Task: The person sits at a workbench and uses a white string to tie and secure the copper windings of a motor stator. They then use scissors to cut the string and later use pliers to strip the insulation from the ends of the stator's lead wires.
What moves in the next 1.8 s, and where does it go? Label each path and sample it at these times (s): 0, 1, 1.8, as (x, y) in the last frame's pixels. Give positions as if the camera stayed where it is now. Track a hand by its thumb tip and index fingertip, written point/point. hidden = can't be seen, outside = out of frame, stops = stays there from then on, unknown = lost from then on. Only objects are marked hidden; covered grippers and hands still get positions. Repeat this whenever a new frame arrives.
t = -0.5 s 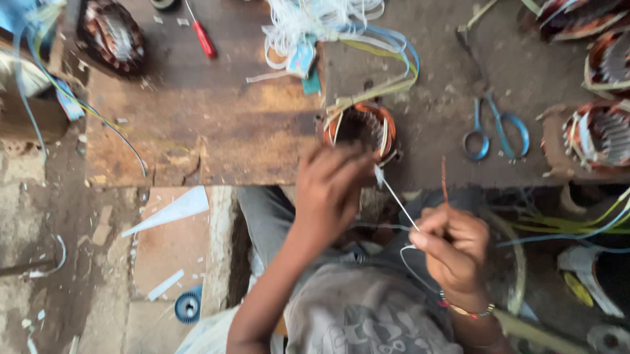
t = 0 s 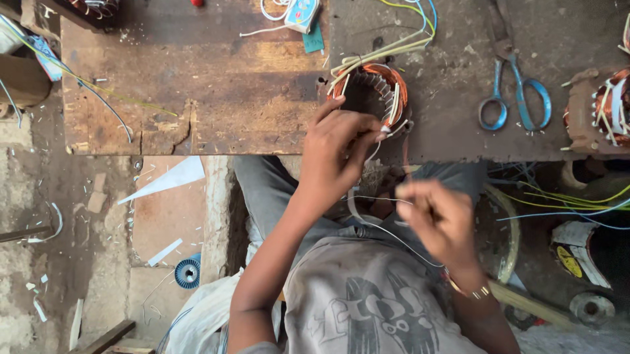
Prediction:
white string: (366, 218) (377, 219) (413, 212)
copper wire lacing needle: (407, 165) (384, 158) hidden
left hand: (377, 133)/(375, 127) (357, 136)/(360, 128) (367, 136)/(365, 131)
right hand: (400, 208)/(400, 197) (398, 144)/(403, 131) (483, 273)/(481, 276)

